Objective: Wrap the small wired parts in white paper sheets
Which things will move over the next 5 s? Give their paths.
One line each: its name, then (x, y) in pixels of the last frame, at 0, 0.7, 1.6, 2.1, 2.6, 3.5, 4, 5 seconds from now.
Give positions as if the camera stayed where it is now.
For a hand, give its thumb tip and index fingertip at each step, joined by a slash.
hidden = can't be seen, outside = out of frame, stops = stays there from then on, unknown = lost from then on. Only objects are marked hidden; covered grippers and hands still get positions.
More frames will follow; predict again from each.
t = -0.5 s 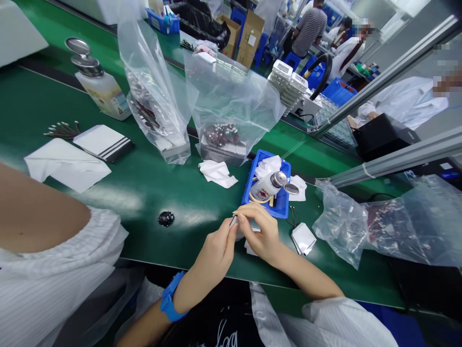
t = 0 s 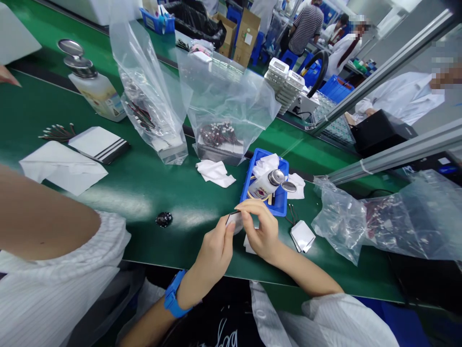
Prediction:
white flat wired panel: (235, 221) (240, 223) (240, 220) (241, 219) (238, 218) (223, 213) (220, 212) (159, 282)
left hand: (231, 224)/(239, 221) (237, 226)/(246, 212) (234, 225)/(245, 212) (236, 226)/(246, 211) (233, 224)/(243, 213) (215, 215)/(219, 224) (209, 217)/(212, 228) (140, 293)/(164, 273)
right hand: (241, 216)/(236, 213) (243, 220)/(242, 223) (237, 221)/(242, 219) (240, 218)/(242, 221) (246, 215)/(244, 219) (269, 204)/(266, 209) (267, 212)/(265, 216) (156, 233)/(157, 233)

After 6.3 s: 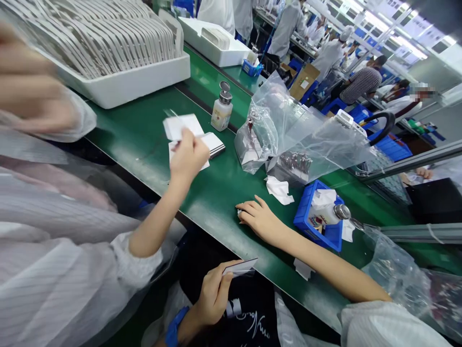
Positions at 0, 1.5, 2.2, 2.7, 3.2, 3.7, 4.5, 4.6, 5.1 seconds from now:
white flat wired panel: (240, 268) (241, 268) (241, 269) (241, 268) (239, 257) (235, 253) (273, 227) (274, 240) (281, 256)
left hand: (229, 271)/(242, 261) (230, 269)/(241, 260) (231, 270)/(243, 259) (229, 267)/(241, 256) (226, 257)/(239, 246) (222, 250)/(237, 239) (273, 222)/(270, 224) (275, 235)/(270, 237) (280, 251)/(280, 245)
right hand: (241, 220)/(239, 220) (241, 215)/(240, 202) (238, 219)/(235, 213) (236, 220)/(236, 208) (235, 214)/(232, 204) (255, 218)/(255, 202) (311, 256)/(308, 253) (313, 259)/(310, 255) (306, 262)/(304, 256)

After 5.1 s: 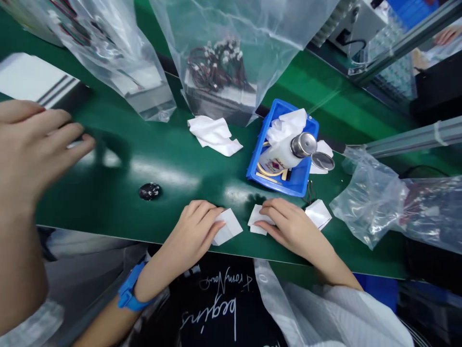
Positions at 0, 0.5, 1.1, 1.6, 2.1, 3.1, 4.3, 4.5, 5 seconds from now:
white flat wired panel: (226, 227) (224, 226) (223, 228) (219, 226) (221, 226) (221, 226) (216, 225) stops
small folded white wipe: (259, 220) (252, 221) (259, 228) (244, 211) (263, 194) (318, 145) (235, 204) (235, 204) (255, 211)
left hand: (223, 222)/(226, 213) (218, 223)/(225, 219) (220, 225)/(229, 214) (218, 219)/(225, 200) (219, 219)/(223, 197) stops
right hand: (257, 225)/(258, 216) (255, 220)/(258, 215) (263, 222)/(261, 216) (244, 214)/(237, 212) unknown

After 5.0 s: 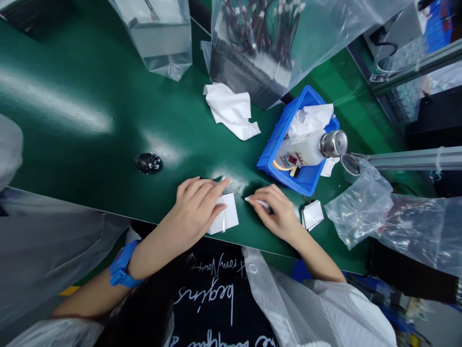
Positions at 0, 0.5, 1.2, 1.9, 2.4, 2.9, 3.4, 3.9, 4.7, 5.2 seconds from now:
small folded white wipe: (257, 202) (241, 225) (248, 221) (242, 227) (242, 224) (241, 224) (257, 223) (258, 222) (254, 222) (252, 222)
left hand: (224, 205)/(229, 184) (224, 206)/(231, 182) (225, 206)/(231, 182) (224, 205)/(231, 182) (224, 205)/(231, 183) (224, 205)/(230, 183) (223, 205)/(230, 184) (231, 224)/(240, 211) (230, 226)/(226, 222) (228, 226)/(228, 221)
right hand: (253, 204)/(248, 202) (243, 229)/(240, 228) (247, 222)/(240, 221) (243, 230)/(238, 230) (245, 229)/(240, 228) (244, 228)/(239, 228) (251, 221)/(247, 222) (252, 218)/(249, 218) (241, 231)/(236, 230) (246, 221)/(239, 222)

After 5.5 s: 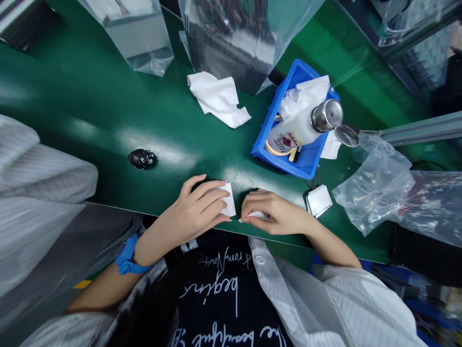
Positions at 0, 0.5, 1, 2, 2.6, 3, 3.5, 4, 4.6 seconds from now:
white flat wired panel: (221, 201) (219, 200) (200, 214) hidden (217, 137) stops
small folded white wipe: (253, 216) (257, 204) (261, 206) (262, 213) (257, 207) (257, 209) (257, 212) (257, 216) hidden
white flat wired panel: (319, 200) (319, 200) (319, 200) (319, 200) (319, 200) (319, 200) (324, 209) (214, 232) (195, 170)
left hand: (226, 215)/(224, 210) (229, 228)/(238, 203) (196, 229)/(219, 209) (246, 126)/(235, 104) (203, 79)/(200, 54) (358, 220)/(353, 206) (320, 222)/(343, 206) (234, 261)/(223, 194) (200, 179)/(191, 148)
right hand: (246, 219)/(242, 224) (250, 201)/(249, 202) (252, 202)/(251, 204) (252, 208)/(251, 208) (247, 207)/(247, 205) (237, 223)/(232, 221) (239, 232)/(232, 231) (252, 211)/(248, 211) (198, 173)/(185, 145)

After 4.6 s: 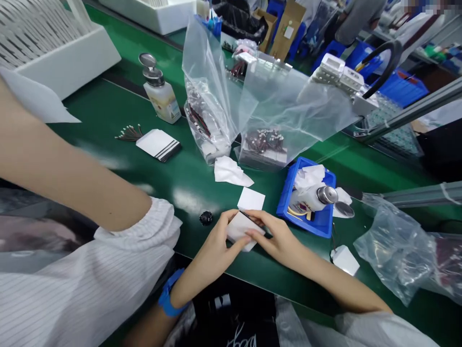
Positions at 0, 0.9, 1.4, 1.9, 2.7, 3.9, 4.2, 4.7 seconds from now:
small folded white wipe: hidden hidden (299, 241) (306, 249) hidden hidden (307, 258) (290, 255)
white flat wired panel: (244, 230) (257, 240) (252, 249) (254, 260) (270, 248) (264, 231) (271, 228) (272, 240)
left hand: (247, 237)/(240, 214) (258, 240)/(255, 253) (252, 245)/(250, 257) (256, 255)/(250, 266) (278, 251)/(269, 256) (263, 225)/(263, 216) (261, 214)/(267, 220) (271, 232)/(269, 243)
right hand: (249, 233)/(242, 215) (259, 229)/(248, 217) (252, 237)/(241, 225) (254, 242)/(244, 234) (289, 253)/(271, 247) (275, 230)/(265, 223) (299, 251)/(286, 234) (278, 229)/(270, 223)

